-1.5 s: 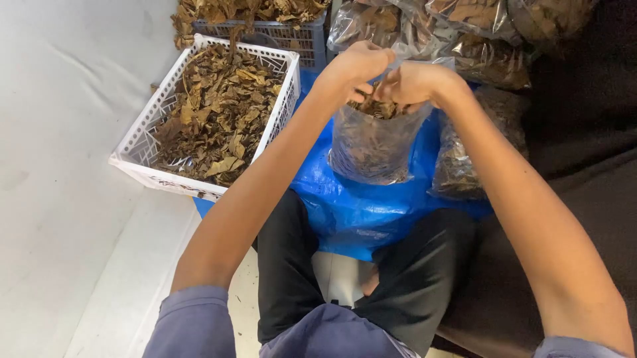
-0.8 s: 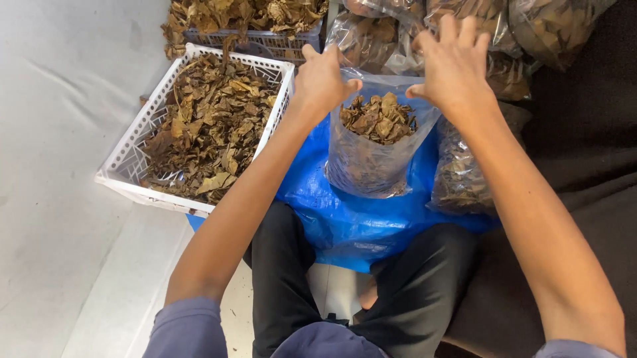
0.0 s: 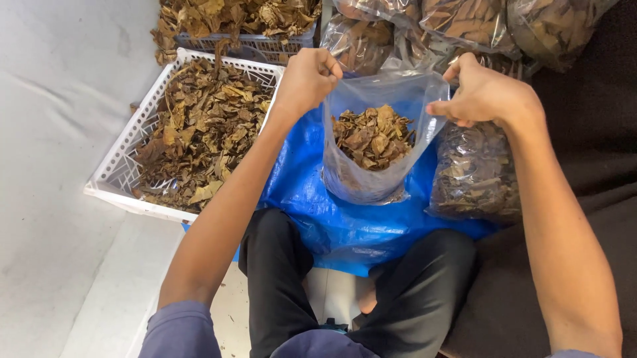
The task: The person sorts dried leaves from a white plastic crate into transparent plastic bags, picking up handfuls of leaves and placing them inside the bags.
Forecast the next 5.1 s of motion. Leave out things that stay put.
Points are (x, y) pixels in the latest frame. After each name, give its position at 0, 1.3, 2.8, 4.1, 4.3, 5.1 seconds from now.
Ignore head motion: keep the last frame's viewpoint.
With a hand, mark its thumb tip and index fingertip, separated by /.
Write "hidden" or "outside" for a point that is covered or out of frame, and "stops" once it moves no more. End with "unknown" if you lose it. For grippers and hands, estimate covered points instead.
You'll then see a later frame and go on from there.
clear plastic bag of dried leaves: (370, 149) (370, 157) (367, 163) stops
left hand: (333, 80)/(337, 80) (325, 126)/(310, 116) (333, 114)/(345, 85) (335, 113)/(348, 85) stops
right hand: (433, 116)/(456, 80) (466, 133)/(456, 127) (386, 188)/(351, 152) (371, 171)/(364, 160) (365, 167)/(362, 156) (366, 169)/(364, 156)

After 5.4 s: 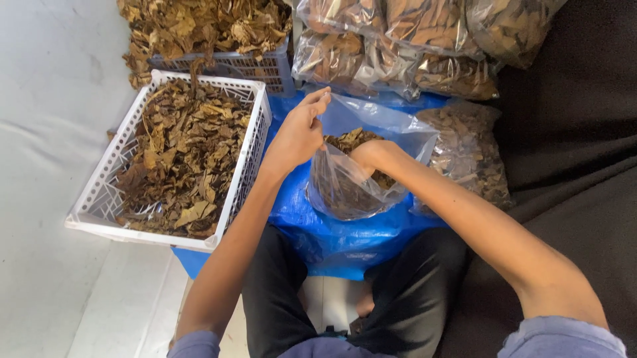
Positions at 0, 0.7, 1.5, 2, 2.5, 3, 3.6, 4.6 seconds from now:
clear plastic bag of dried leaves: (356, 171) (358, 174) (355, 159) (356, 152) (353, 148) (359, 154) (357, 155) (356, 164)
left hand: (320, 121)/(328, 91) (293, 146)/(318, 135) (297, 93)/(307, 90) (299, 105)/(312, 88) (297, 101)/(311, 89) (308, 109)/(325, 97) (306, 134)/(303, 132) (308, 118)/(284, 93)
right hand: (359, 179)/(354, 171) (462, 163)/(413, 165) (444, 117)/(448, 111) (509, 116)/(503, 101) unknown

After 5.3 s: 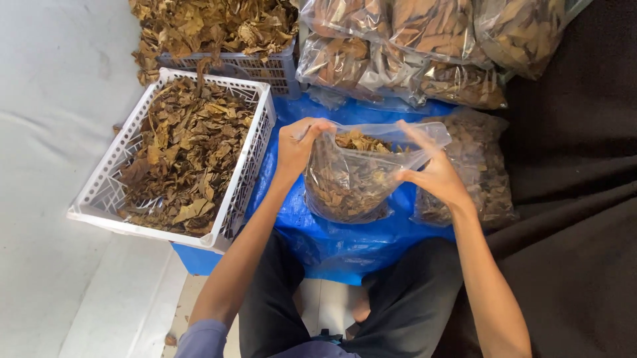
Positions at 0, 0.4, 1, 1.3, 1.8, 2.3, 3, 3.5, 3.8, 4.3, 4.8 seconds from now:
clear plastic bag of dried leaves: (352, 175) (353, 165) (357, 159) (356, 162) (352, 181) (347, 156) (348, 161) (349, 167) (349, 167) (351, 170) (351, 164)
left hand: (327, 122)/(334, 131) (296, 103)/(311, 120) (309, 82)/(323, 103) (313, 75)/(325, 98) (319, 95)/(321, 113) (303, 77)/(319, 104) (293, 120)/(307, 139) (303, 127)/(298, 114) (298, 125)/(313, 134) (299, 141)/(302, 142) (339, 177)/(348, 135)
right hand: (389, 180)/(399, 125) (412, 139)/(401, 138) (414, 119)/(401, 122) (417, 110)/(399, 116) (407, 123)/(391, 130) (420, 114)/(404, 118) (413, 134)/(399, 138) (396, 143)/(414, 114) (404, 137)/(416, 127) (407, 146)/(396, 146) (408, 146)/(392, 143)

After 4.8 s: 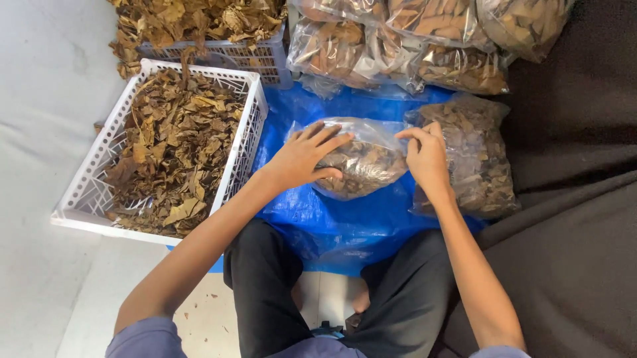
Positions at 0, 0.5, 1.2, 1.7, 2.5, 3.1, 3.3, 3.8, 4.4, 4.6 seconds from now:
clear plastic bag of dried leaves: (354, 162) (346, 161) (364, 153) (384, 168) (387, 151) (375, 150) (374, 154) (374, 156) (374, 145) (374, 145)
left hand: (343, 177)/(351, 132) (321, 191)/(323, 130) (337, 128)/(329, 122) (372, 123)/(341, 126) (358, 107)/(334, 117) (312, 195)/(312, 184) (322, 176)/(329, 174) (367, 108)/(371, 107) (356, 100)/(358, 99) (348, 98)/(353, 98)
right hand: (414, 141)/(398, 139) (373, 190)/(389, 150) (394, 159)/(405, 147) (407, 121)/(415, 140) (366, 140)/(389, 117) (361, 142)/(382, 120) (378, 113)/(380, 109) (388, 107)/(390, 114) (408, 108)/(402, 104) (400, 105)/(399, 103)

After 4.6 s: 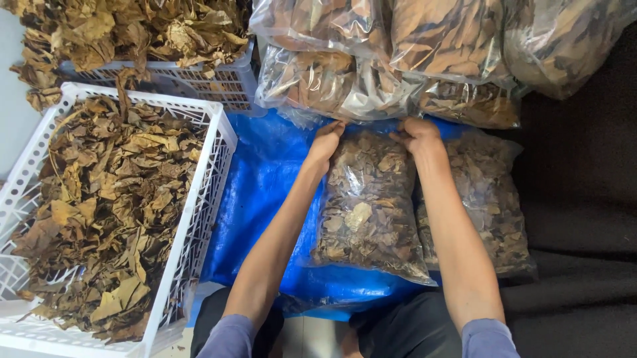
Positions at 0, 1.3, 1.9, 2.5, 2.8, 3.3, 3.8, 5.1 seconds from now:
empty clear plastic bag: hidden (478, 155) (358, 257) (328, 249) (330, 250) (307, 257) (305, 264) (339, 272)
left hand: (341, 122)/(346, 120) (395, 252)/(383, 193) (279, 248)/(321, 227) (293, 250)/(290, 228) (297, 249)/(289, 230) (303, 258)/(274, 232) (321, 252)/(311, 232) (162, 333)/(172, 298)
right hand: (399, 124)/(397, 120) (463, 175)/(477, 167) (372, 349)/(373, 336) (378, 281)/(398, 264) (372, 273)/(384, 266) (363, 279)/(366, 275) (317, 310)/(318, 308) (452, 268)/(447, 262)

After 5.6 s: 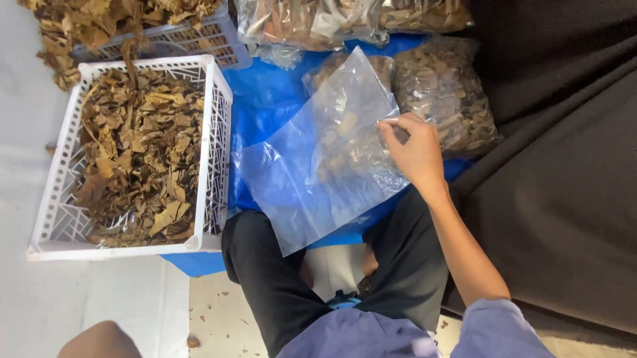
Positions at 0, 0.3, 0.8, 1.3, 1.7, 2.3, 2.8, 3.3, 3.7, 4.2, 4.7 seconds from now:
empty clear plastic bag: (323, 159) (327, 159) (313, 178) (283, 175) (275, 169) (248, 117) (267, 111) (243, 95) (245, 84) (228, 26) (257, 98)
right hand: (381, 126)/(378, 126) (384, 126)/(381, 125) (330, 154)/(315, 152) (289, 157)/(289, 161) (306, 98)/(298, 51) (329, 33)/(350, 31) (342, 31)/(356, 28) (307, 9)/(305, 4) (321, 8)/outside outside (307, 43)/(314, 48)

